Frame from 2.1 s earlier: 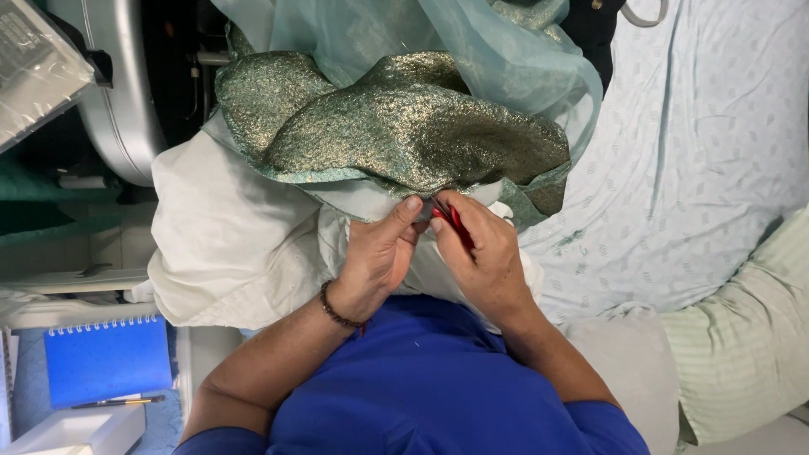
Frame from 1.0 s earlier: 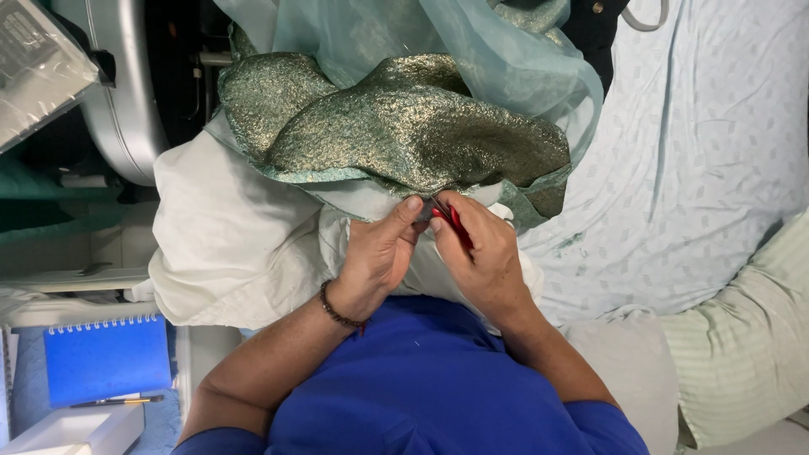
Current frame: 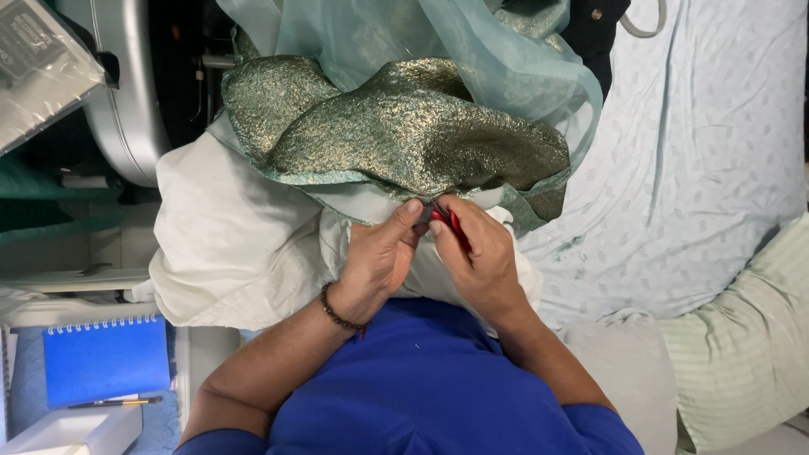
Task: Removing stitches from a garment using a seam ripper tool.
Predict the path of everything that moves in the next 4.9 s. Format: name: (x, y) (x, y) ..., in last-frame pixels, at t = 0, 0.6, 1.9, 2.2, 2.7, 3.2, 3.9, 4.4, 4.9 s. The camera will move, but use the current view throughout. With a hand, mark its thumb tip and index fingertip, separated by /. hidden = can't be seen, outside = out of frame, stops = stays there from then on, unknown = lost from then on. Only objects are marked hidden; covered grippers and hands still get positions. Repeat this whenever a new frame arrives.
right hand: (436, 220)/(439, 203) (434, 219)/(438, 203) (449, 210)/(429, 213) (444, 213)/(429, 212) (451, 213)/(427, 206) (441, 219)/(439, 205) stops

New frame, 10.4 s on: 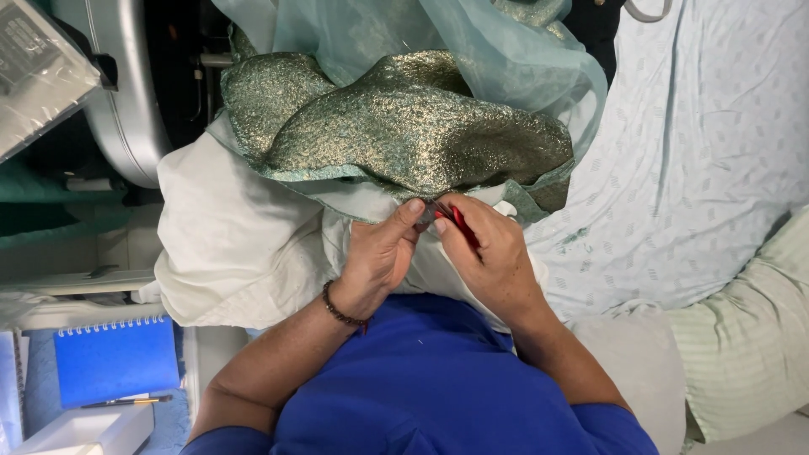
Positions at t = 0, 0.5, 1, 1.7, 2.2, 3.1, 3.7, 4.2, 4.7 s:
red thread snips: (456, 220) (455, 219) (456, 219) (454, 218) (454, 219) (457, 220) (454, 222) (449, 225) (453, 236)
left hand: (425, 205)/(416, 184) (424, 205)/(417, 186) (428, 201)/(416, 182) (427, 204)/(415, 184) (430, 203)/(419, 189) (436, 196)/(421, 178) (431, 201)/(416, 177) stops

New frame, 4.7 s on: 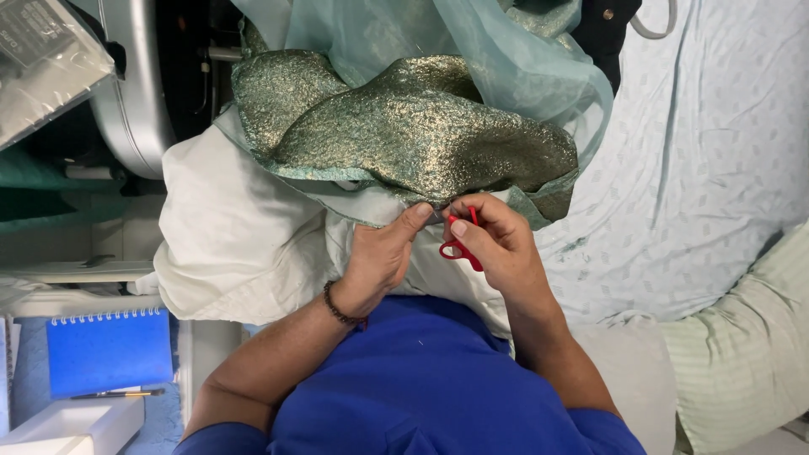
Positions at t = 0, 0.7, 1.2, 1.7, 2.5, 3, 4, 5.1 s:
red thread snips: (461, 238) (470, 223) (461, 242) (474, 224) stops
left hand: (436, 198)/(421, 175) (436, 196)/(428, 178) (427, 201)/(426, 197) (435, 208)/(428, 185) stops
right hand: (454, 225)/(450, 217) (450, 219)/(451, 206) (431, 234)/(427, 202) (453, 218)/(451, 204) stops

